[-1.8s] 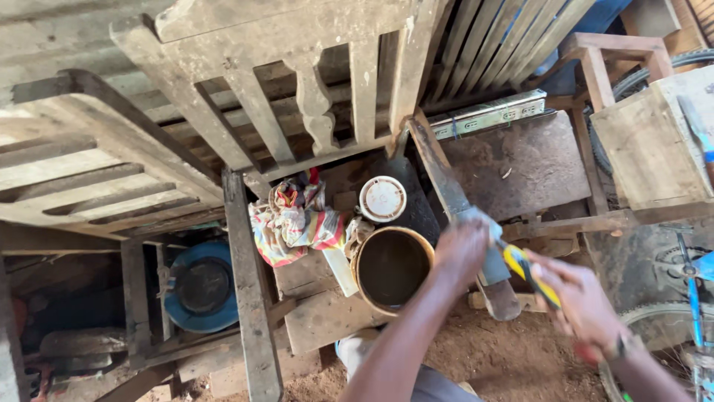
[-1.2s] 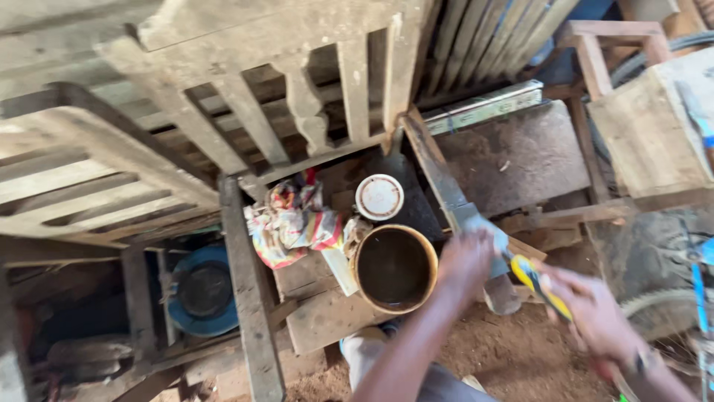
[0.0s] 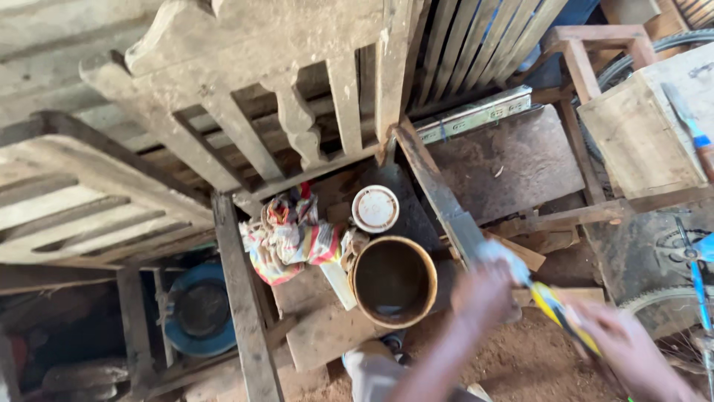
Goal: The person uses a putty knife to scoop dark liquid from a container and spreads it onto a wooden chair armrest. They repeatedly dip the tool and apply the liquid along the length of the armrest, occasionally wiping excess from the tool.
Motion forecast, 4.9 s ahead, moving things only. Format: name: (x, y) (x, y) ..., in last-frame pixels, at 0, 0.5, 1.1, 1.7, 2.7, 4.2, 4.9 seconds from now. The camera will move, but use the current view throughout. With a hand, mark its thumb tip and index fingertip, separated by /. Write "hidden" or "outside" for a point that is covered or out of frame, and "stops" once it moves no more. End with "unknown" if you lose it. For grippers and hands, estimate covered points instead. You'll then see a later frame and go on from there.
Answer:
wide-bladed chisel with yellow and black handle: (540, 294) (533, 260) (539, 268) (535, 272) (526, 257) (537, 343) (534, 292)
left hand: (498, 286)/(498, 274) (497, 245)/(498, 235) (500, 256)/(501, 246) (494, 266)/(496, 251) (495, 242)/(497, 231) (483, 325)/(496, 295) (502, 290)/(493, 267)
right hand: (573, 318)/(560, 298) (562, 279)/(552, 267) (568, 289)/(560, 281) (565, 291)/(554, 270) (558, 279)/(550, 266) (566, 367)/(549, 340) (556, 308)/(544, 294)

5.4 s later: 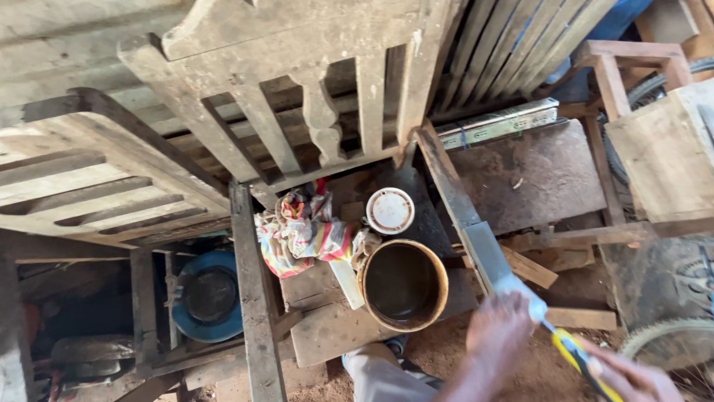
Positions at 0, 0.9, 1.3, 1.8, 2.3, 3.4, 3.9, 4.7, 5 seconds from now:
wide-bladed chisel with yellow and black handle: (560, 337) (544, 287) (542, 284) (567, 329) (553, 309) (549, 305) (540, 282) (538, 266) (548, 305)
left hand: (514, 331)/(515, 310) (488, 291)/(489, 255) (491, 287)/(486, 251) (523, 331)/(509, 287) (510, 312)/(496, 273) (505, 303)/(493, 265) (494, 284)/(485, 250) (495, 266)/(486, 237) (498, 307)/(486, 271)
right hand: (589, 361)/(577, 337) (568, 319)/(561, 290) (545, 302)/(541, 267) (544, 325)/(525, 291) (536, 318)/(518, 281) (537, 310)/(516, 274) (525, 293)/(509, 257) (525, 276)/(506, 241) (535, 311)/(514, 276)

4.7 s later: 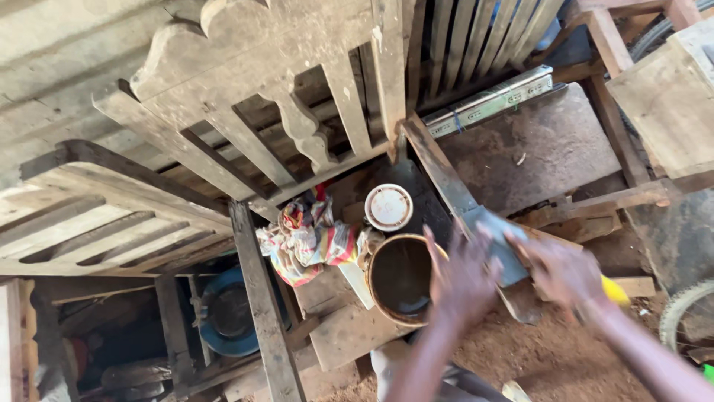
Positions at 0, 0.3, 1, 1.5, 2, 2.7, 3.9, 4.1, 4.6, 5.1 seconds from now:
wide-bladed chisel with yellow and black handle: (543, 256) (557, 297) (572, 314) (573, 264) (559, 299) (547, 295) (545, 287) (580, 326) (587, 343) (576, 332)
left hand: (496, 262)/(485, 230) (503, 305)/(489, 267) (515, 323)/(500, 285) (449, 249)/(434, 217) (516, 296)/(505, 260) (511, 277)/(499, 251) (503, 269)/(500, 247) (536, 308)/(524, 283) (546, 319)/(533, 298) (531, 316)/(517, 285)
right hand: (532, 265)/(508, 232) (545, 302)/(519, 269) (562, 316)/(529, 278) (554, 240)/(542, 243) (540, 273)/(535, 290) (579, 299)/(547, 280) (582, 294)/(553, 278) (603, 328)/(569, 307) (614, 348)/(580, 321) (604, 343)/(573, 315)

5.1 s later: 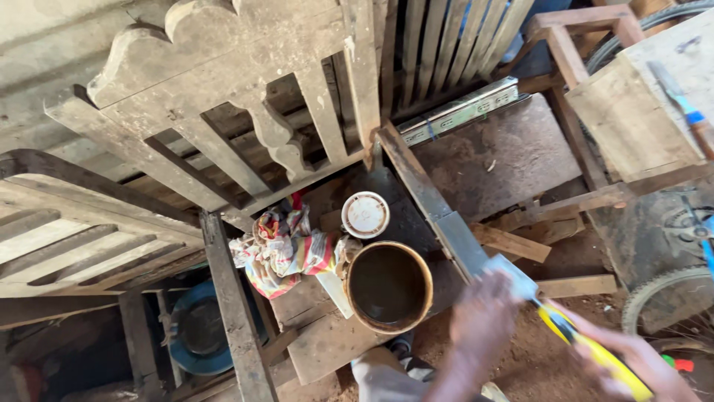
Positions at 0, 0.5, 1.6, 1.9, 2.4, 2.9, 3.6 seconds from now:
wide-bladed chisel with yellow and black handle: (554, 319) (529, 288) (508, 278) (521, 285) (543, 326) (534, 336) (506, 286)
left hand: (513, 306)/(499, 276) (490, 279)/(486, 257) (462, 269)/(462, 245) (480, 275)/(485, 265) (486, 317)/(487, 282) (479, 329)/(479, 289) (464, 282)/(458, 259)
right hand: (580, 329)/(552, 304) (563, 294)/(535, 280) (540, 291)/(513, 275) (549, 292)/(521, 278) (569, 336)/(544, 316) (556, 339)/(525, 321) (531, 285)/(505, 276)

